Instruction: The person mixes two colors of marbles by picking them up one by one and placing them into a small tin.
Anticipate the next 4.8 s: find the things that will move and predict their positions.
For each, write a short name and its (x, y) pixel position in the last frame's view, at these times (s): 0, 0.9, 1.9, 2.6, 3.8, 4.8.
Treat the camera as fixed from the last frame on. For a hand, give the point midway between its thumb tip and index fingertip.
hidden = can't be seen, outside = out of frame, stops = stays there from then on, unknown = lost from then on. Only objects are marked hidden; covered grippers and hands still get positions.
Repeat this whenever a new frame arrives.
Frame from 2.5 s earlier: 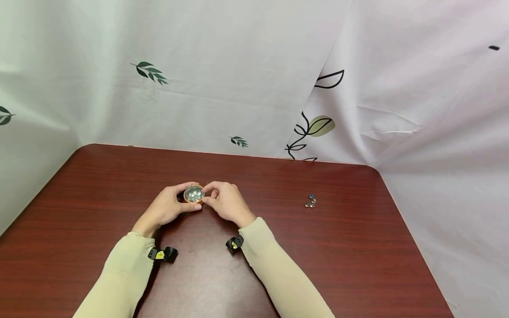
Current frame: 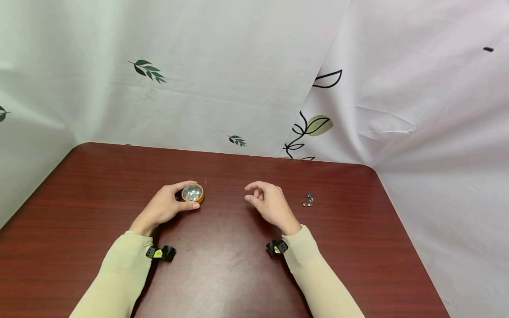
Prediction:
right hand: (241, 195) (262, 198) (288, 203) (298, 205) stops

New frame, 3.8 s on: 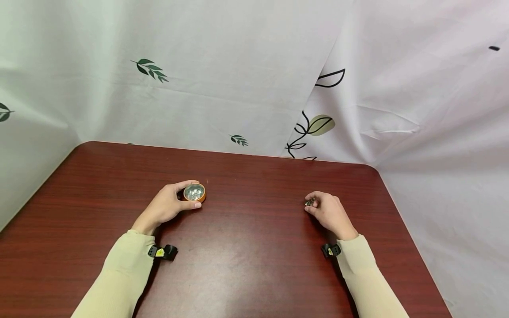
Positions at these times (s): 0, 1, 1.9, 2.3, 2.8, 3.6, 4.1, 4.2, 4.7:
clear glass marble: (306, 204) (307, 204) (305, 203) (304, 203) (300, 200) (286, 198) (275, 198) (273, 198) (262, 197)
right hand: (303, 206) (304, 205) (304, 205) (302, 205) (297, 203) (282, 201) (271, 200) (269, 200) (258, 199)

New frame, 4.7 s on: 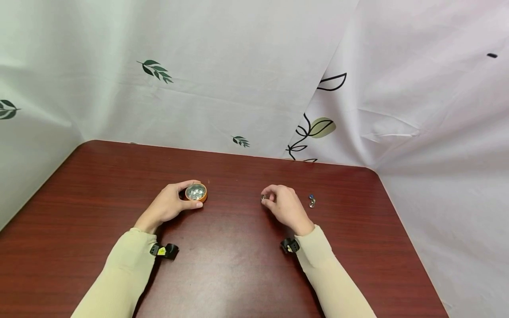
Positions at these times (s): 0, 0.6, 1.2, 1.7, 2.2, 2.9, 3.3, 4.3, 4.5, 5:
clear glass marble: (263, 197) (250, 197) (240, 196) (230, 195) (219, 195) (209, 194) (203, 192) stops
right hand: (259, 200) (245, 200) (234, 199) (224, 198) (213, 197) (201, 197) (196, 195) stops

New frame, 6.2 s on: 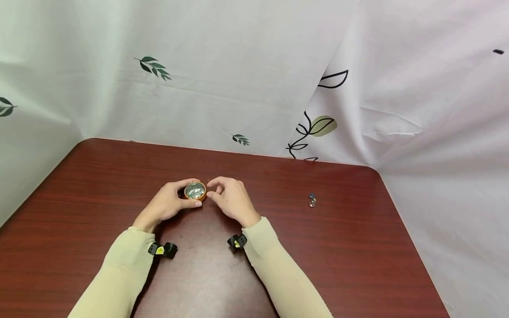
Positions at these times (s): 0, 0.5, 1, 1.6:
right hand: (202, 190) (201, 190) (213, 188) (228, 189)

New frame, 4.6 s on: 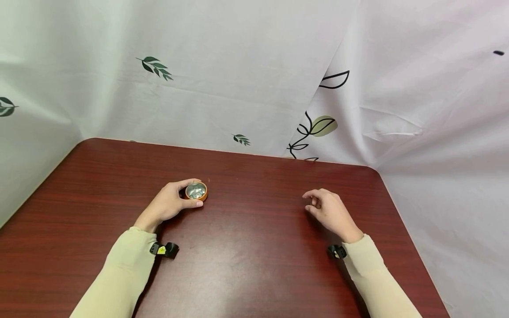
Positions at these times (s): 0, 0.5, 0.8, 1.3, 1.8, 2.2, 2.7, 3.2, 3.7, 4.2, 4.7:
dark glass marble: (315, 201) (315, 201) (315, 201) (315, 201) (315, 202) (315, 202) (327, 203) stops
amber glass marble: hidden (312, 205) (312, 205) (312, 205) (312, 205) (312, 205) (324, 208) stops
right hand: (303, 205) (310, 206) (311, 206) (310, 206) (310, 207) (310, 207) (325, 208) stops

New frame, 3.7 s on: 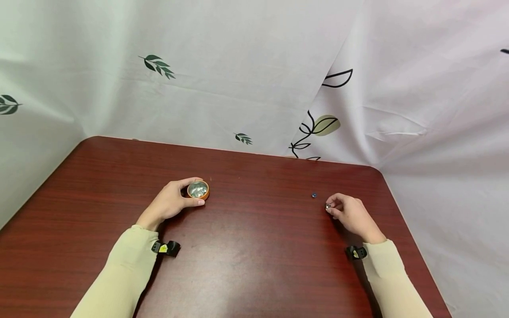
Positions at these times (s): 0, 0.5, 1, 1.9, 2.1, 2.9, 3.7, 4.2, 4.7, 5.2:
dark glass marble: (328, 206) (327, 205) (326, 204) (313, 201) (308, 200) (280, 198) (256, 196) (243, 194) (227, 193) (216, 191)
right hand: (327, 210) (327, 209) (325, 207) (311, 204) (305, 204) (277, 201) (251, 199) (238, 196) (221, 195) (209, 194)

